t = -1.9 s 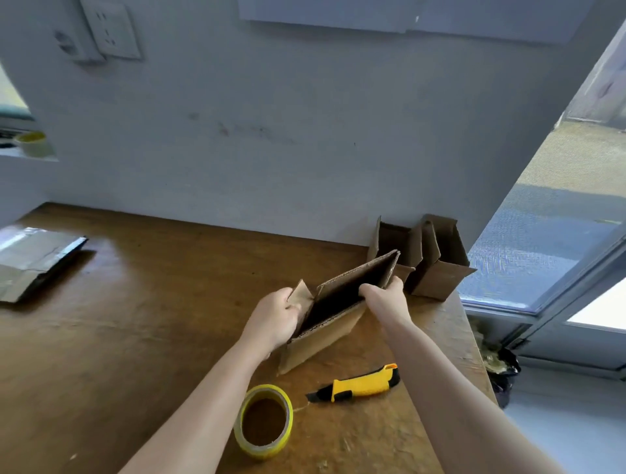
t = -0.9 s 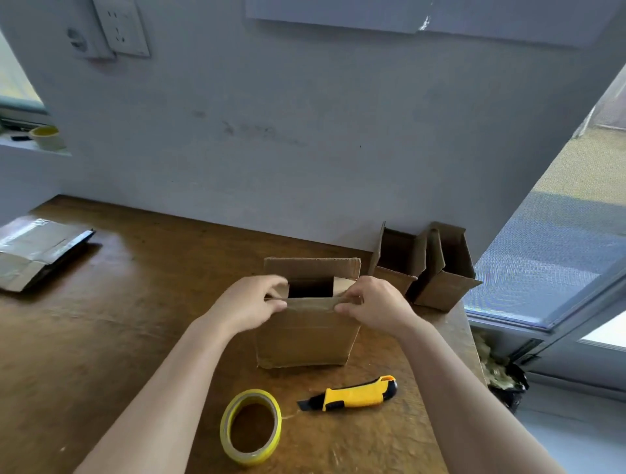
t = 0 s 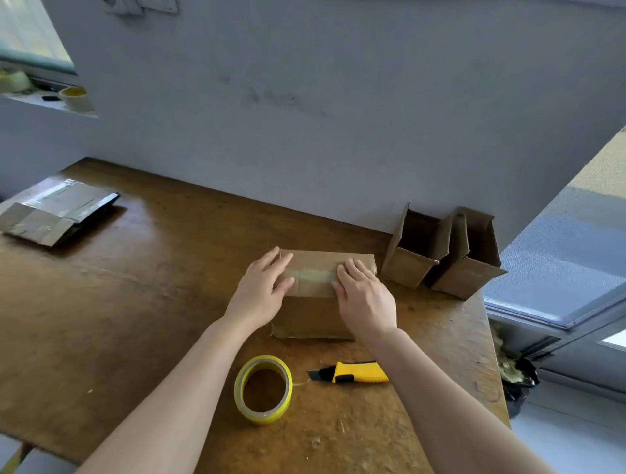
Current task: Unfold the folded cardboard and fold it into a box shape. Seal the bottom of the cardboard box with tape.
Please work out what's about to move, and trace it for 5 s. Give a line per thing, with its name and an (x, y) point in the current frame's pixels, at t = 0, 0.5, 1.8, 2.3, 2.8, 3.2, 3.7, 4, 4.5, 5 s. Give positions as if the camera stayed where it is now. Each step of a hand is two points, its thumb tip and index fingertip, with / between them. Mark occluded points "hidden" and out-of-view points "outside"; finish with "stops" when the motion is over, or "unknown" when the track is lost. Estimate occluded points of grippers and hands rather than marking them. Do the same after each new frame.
yellow tape roll: (263, 389) (268, 400) (322, 251) (320, 251) (349, 257) (332, 255) (318, 256) (317, 257) (319, 257) (323, 254)
left hand: (288, 274)/(289, 254) (255, 362)/(271, 359) (294, 263)/(309, 251) (290, 241)/(290, 259) (278, 249)/(283, 258) (261, 259)/(265, 273) (256, 271)/(261, 281) (265, 272)/(268, 283) (270, 267)/(276, 269) (271, 255)/(278, 248)
right hand: (337, 278)/(339, 268) (339, 280)/(340, 267) (312, 240)/(329, 256) (305, 238)/(322, 256) (335, 236)/(344, 248) (308, 237)/(320, 240) (293, 235)/(302, 233) (293, 238)/(303, 236) (294, 238)/(305, 240) (297, 236)/(311, 247)

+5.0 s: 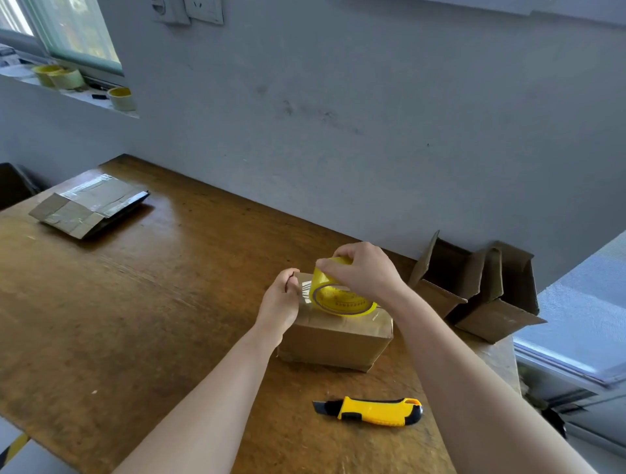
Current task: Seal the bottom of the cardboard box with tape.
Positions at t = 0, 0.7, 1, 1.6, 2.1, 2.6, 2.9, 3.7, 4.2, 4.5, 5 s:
brown cardboard box: (333, 327) (340, 327) (342, 323) (347, 321) (348, 321) (359, 325) (342, 323) (309, 294) (311, 292) (316, 306) (316, 306)
yellow tape roll: (342, 288) (394, 299) (425, 311) (425, 329) (419, 340) (419, 344) (410, 350) (333, 379) (329, 360) (329, 366) (327, 365)
left hand: (288, 275)/(295, 267) (294, 274)/(294, 267) (292, 274)/(292, 265) (293, 273)/(292, 267) (308, 275)/(295, 268) (343, 309)/(328, 272) (354, 308)/(336, 280) (319, 288)/(319, 265) (329, 312)/(323, 263) (310, 290)/(296, 275) (311, 338)/(315, 334)
right hand: (316, 260)/(330, 273) (371, 271)/(389, 284) (383, 283)/(422, 296) (383, 290)/(423, 314) (381, 293)/(410, 322) (381, 294)/(414, 324) (378, 297)/(404, 329) (320, 330)/(327, 347) (307, 351)/(321, 340) (309, 358)/(319, 344) (316, 373)/(317, 352)

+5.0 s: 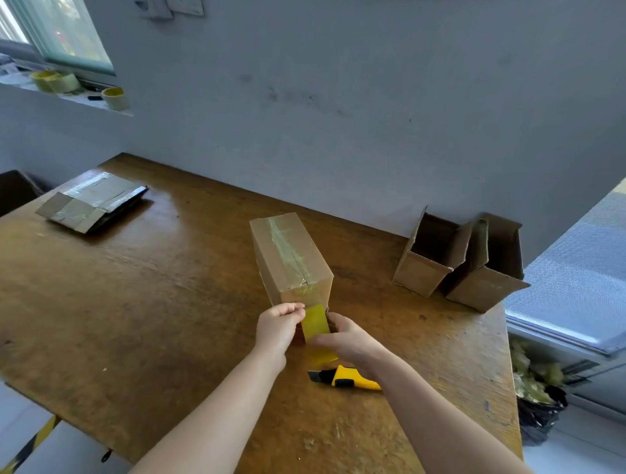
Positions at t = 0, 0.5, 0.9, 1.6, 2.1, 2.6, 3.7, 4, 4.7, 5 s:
yellow tape roll: (318, 334) (309, 335) (290, 337) (286, 345) (282, 347) (275, 356) (264, 358) (262, 359) (268, 365) (268, 365)
yellow and black utility knife: (352, 378) (356, 368) (368, 346) (335, 316) (361, 313) (352, 375) (353, 381) stops
left hand: (302, 311)/(306, 307) (302, 307)/(302, 307) (290, 303)/(290, 303) (286, 307)/(286, 308) (286, 312)/(287, 312) (284, 322)/(283, 321) (290, 376)/(289, 369) (294, 377)/(307, 356) (286, 303)/(285, 262) (289, 306)/(286, 261)
right hand: (306, 341)/(308, 323) (356, 377)/(356, 355) (366, 348)/(370, 351) (307, 306)/(321, 301) (331, 307)/(337, 311) (316, 362)/(340, 341) (291, 313)/(298, 268) (291, 312)/(297, 267) (305, 311)/(310, 264) (301, 311)/(316, 261)

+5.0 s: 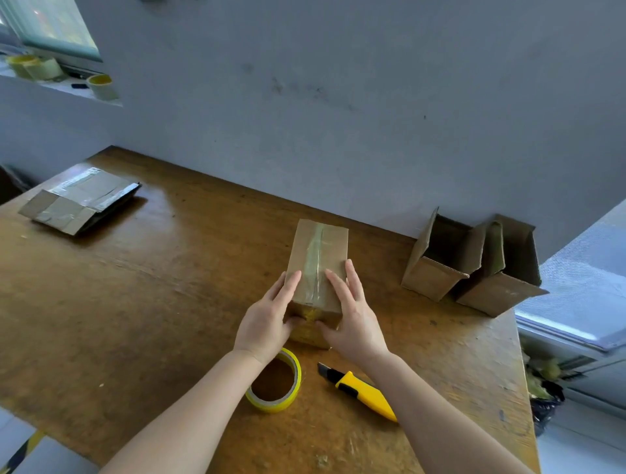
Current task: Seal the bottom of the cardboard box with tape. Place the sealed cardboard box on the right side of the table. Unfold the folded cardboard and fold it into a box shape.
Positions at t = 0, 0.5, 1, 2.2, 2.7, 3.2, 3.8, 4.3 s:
brown cardboard box: (316, 279) (319, 277) (338, 270) (395, 237) (393, 235) (394, 229) stops
left hand: (299, 316)/(296, 269) (297, 300)/(271, 272) (309, 264)/(306, 262) (375, 227)/(370, 221) (372, 236)/(367, 218) (243, 244)/(235, 211) outside outside
right hand: (313, 322)/(328, 269) (352, 277)/(368, 286) (314, 289)/(328, 261) (422, 235)/(423, 234) (414, 237)/(430, 228) (337, 248)/(349, 220) (88, 286)/(91, 245) outside

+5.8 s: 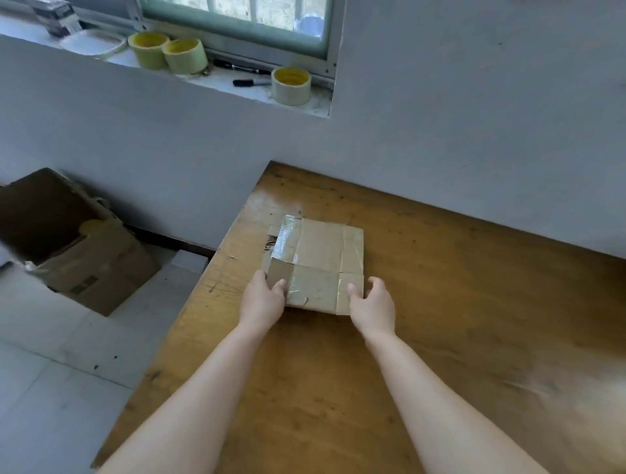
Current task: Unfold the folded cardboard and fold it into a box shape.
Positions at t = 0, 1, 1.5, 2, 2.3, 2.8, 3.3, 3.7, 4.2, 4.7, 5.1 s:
small brown cardboard box: (316, 266) outside outside outside outside outside outside outside outside outside outside
left hand: (280, 277)/(272, 276) (505, 397)/(504, 395) outside outside outside outside outside outside outside outside outside
right hand: (352, 282)/(371, 276) outside outside outside outside outside outside outside outside outside outside

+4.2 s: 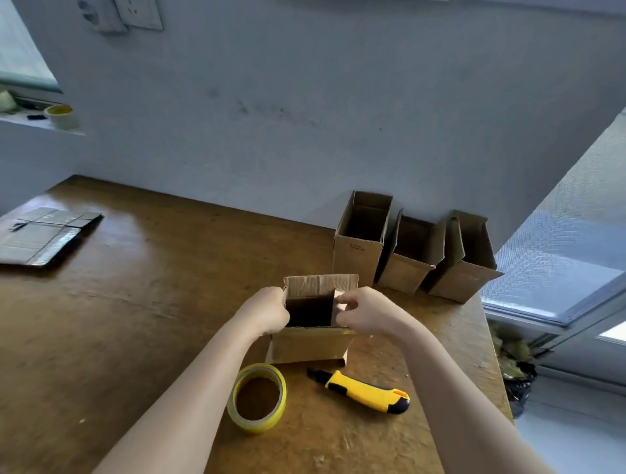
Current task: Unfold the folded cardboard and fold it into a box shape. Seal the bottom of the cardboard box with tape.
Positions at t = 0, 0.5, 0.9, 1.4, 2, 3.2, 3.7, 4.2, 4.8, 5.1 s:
yellow tape roll: (257, 398) (257, 398) (257, 398) (257, 398) (257, 398) (307, 336) (314, 317) (314, 319) (335, 319) (319, 320)
small brown cardboard box: (314, 320) (317, 327) (314, 337) (310, 342) (308, 344) (314, 349) stops
left hand: (275, 311)/(284, 307) (297, 302)/(279, 287) (300, 343)/(303, 322) (297, 337)/(294, 311) (252, 361)/(263, 343) (289, 325)/(295, 323) (283, 315)/(300, 306) (284, 303)/(289, 315) (275, 316)/(279, 324) (267, 322)/(273, 329)
right hand: (337, 316)/(332, 305) (331, 330)/(324, 307) (322, 345)/(329, 338) (325, 338)/(327, 292) (322, 341)/(311, 335) (320, 314)/(315, 329) (305, 304)/(310, 317) (298, 313)/(312, 321) (304, 308)/(320, 305) (290, 306)/(308, 303)

